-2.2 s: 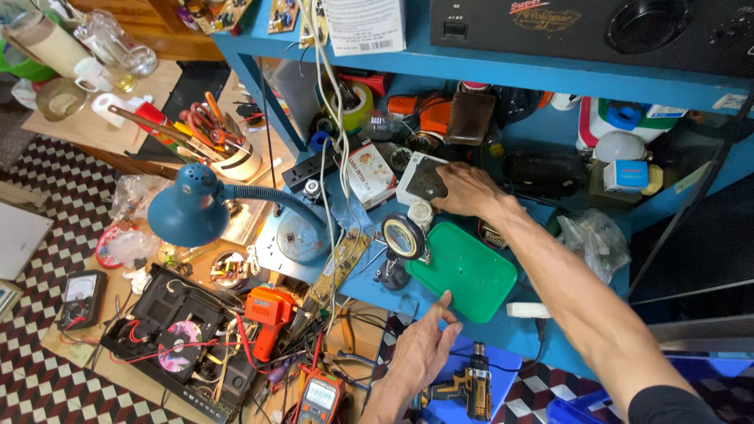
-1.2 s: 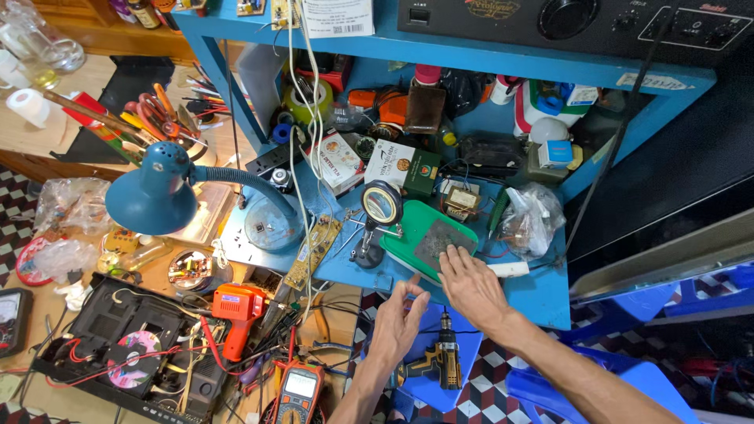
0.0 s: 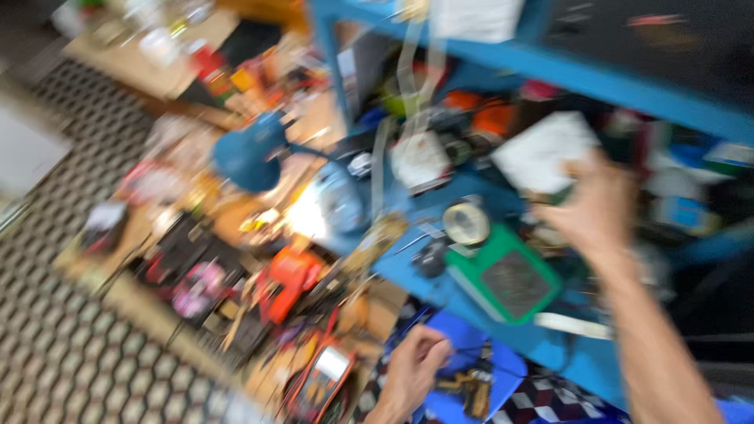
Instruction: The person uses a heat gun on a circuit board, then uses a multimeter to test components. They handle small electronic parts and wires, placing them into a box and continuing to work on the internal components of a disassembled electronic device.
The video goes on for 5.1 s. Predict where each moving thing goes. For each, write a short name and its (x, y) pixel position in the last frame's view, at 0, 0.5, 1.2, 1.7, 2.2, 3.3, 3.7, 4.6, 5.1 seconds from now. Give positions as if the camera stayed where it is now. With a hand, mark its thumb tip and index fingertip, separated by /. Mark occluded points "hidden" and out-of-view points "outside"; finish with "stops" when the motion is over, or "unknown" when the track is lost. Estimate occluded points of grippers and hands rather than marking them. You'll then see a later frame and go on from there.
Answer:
white and green box lid: (556, 161) (475, 401) (147, 382) (169, 266) (171, 240) (168, 237) (195, 247) (128, 239) (136, 228)
dark green box tray of components: hidden hidden hidden hidden hidden hidden hidden (164, 237) (176, 249)
left hand: (450, 344)/(449, 344) (334, 421)/outside outside (74, 381)/(97, 379) (136, 279)/(148, 282) (194, 268)/(206, 271) (190, 263)/(203, 269) (132, 241)/(139, 260) (121, 227)/(127, 232)
right hand: (536, 205)/(569, 164) outside/(512, 392) (151, 417)/(202, 350) (168, 294)/(201, 258) (162, 267)/(195, 236) (161, 252)/(201, 233) (164, 251)/(204, 232) (121, 226)/(147, 230) (133, 268)/(144, 273)

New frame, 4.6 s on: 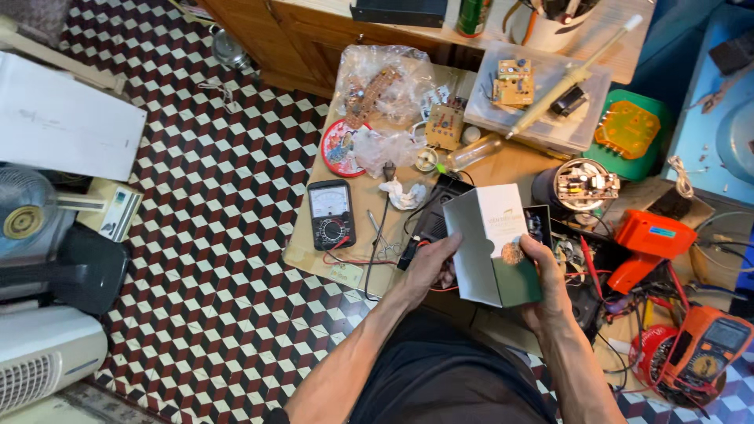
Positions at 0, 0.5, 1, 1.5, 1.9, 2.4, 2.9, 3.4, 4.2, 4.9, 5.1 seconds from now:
white and green box lid: (495, 245) (383, 208) (389, 191) stops
dark green box tray of components: (537, 233) (532, 241) (529, 235) (534, 235) (534, 234) (526, 234) (523, 233) (524, 232) (527, 234) (522, 231) (517, 230)
left hand: (454, 238)/(463, 258) (365, 210)/(359, 213) (476, 237)/(479, 230) (550, 166)/(540, 177) (554, 136)/(552, 131) (543, 102)/(536, 100) (574, 88)/(570, 79) (573, 92)/(572, 80) (516, 207)/(516, 199) (507, 246)/(509, 224) (507, 251)/(504, 232)
right hand: (528, 240)/(505, 228) (488, 275)/(482, 273) (536, 249)/(542, 237) (538, 245)/(548, 230) (550, 248)/(543, 241) (553, 244)/(545, 239) (549, 243)/(543, 238) (553, 241)/(546, 237) (540, 262)/(541, 252) (533, 257)/(533, 248) (525, 252)/(522, 251)

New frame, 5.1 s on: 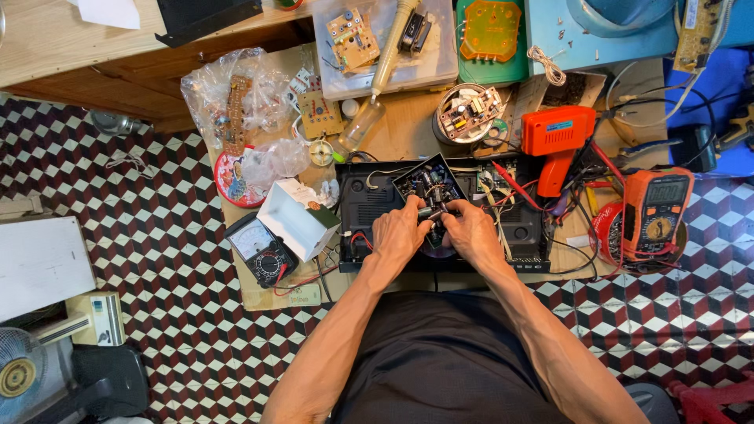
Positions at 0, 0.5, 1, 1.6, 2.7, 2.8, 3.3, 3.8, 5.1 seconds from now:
dark green box tray of components: (431, 197) (431, 197) (431, 197) (433, 194) (433, 196) (434, 194) (456, 205) stops
small black capacitor: hidden hidden hidden hidden hidden (431, 197) (487, 144) (529, 77) (521, 72)
left hand: (430, 221)/(418, 204) (419, 212)/(413, 203) (420, 219)/(420, 211) (426, 231)/(428, 222) (428, 203)/(425, 194) (431, 200)/(427, 192) (483, 148)/(481, 137) (516, 86)/(522, 74) (513, 75)/(516, 65)
right hand: (444, 215)/(446, 211) (447, 211)/(451, 204) (447, 209)/(450, 205) (439, 204)/(432, 183) (446, 222)/(445, 206) (449, 214)/(445, 204) (499, 145)/(491, 138) (544, 84)/(541, 73) (537, 73)/(531, 61)

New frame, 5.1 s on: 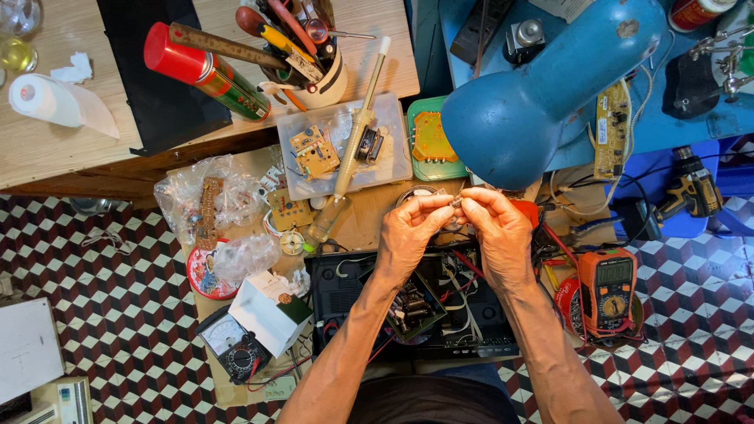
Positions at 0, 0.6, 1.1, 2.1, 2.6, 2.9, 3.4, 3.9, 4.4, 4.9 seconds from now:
dark green box tray of components: (411, 305) (411, 305) (411, 305) (411, 305) (401, 301) stops
small black capacitor: (456, 204) (447, 227) (440, 244) (433, 256) hidden hidden hidden hidden hidden hidden
left hand: (447, 210)/(451, 198) (442, 239)/(436, 209) (435, 255)/(429, 225) (412, 261)/(406, 235) (389, 300)/(383, 275) (393, 295)/(385, 267) (392, 308)/(385, 284) (387, 319)/(379, 297) (399, 333)/(395, 306) (380, 292)/(369, 289)
right hand: (470, 205)/(465, 193) (462, 230)/(466, 206) (454, 246)/(458, 223) (448, 255)/(448, 235) (419, 310)/(419, 300) stops

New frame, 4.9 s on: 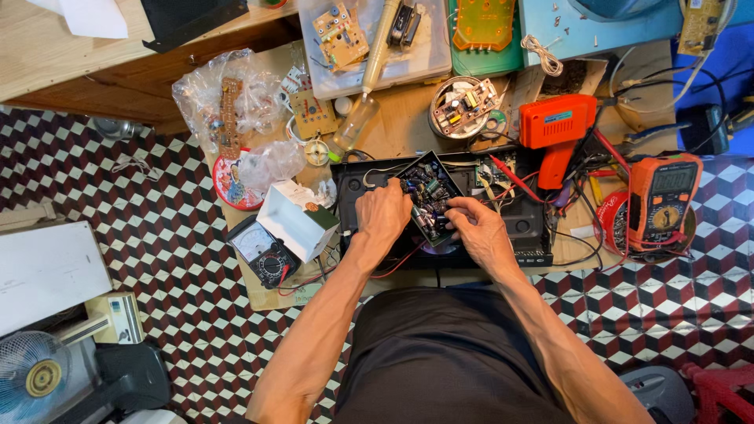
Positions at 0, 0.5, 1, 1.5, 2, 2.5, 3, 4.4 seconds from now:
small black capacitor: hidden (419, 194) (446, 200) (476, 181) (516, 139) (517, 126) (507, 111) (520, 57)
left hand: (408, 195)/(396, 193) (419, 201)/(411, 193) (441, 212)/(436, 198) (477, 194)/(473, 179) (520, 148)/(512, 136) (525, 133)/(517, 115) (519, 116)/(510, 97) (525, 66)/(515, 42)
right hand: (450, 212)/(447, 204) (450, 212)/(445, 203) (459, 209)/(454, 193) (491, 190)/(483, 178) (530, 140)/(519, 136) (528, 119)/(515, 121) (518, 109)/(501, 114) (535, 48)/(526, 48)

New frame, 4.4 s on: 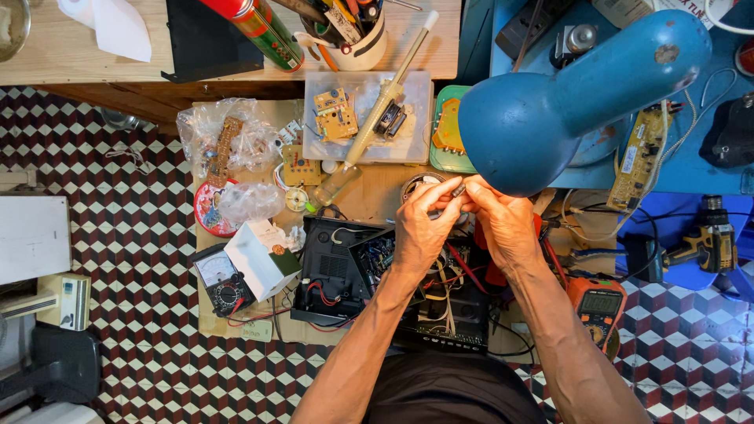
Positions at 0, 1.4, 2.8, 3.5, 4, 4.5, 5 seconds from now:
left hand: (461, 200)/(457, 178) (375, 290)/(374, 279) (406, 284)/(400, 273) (389, 286)/(390, 278) (398, 283)/(391, 278) (381, 265)/(374, 256) (369, 272)/(376, 268)
right hand: (472, 186)/(467, 182) (430, 300)/(429, 299) (419, 294)/(426, 294) stops

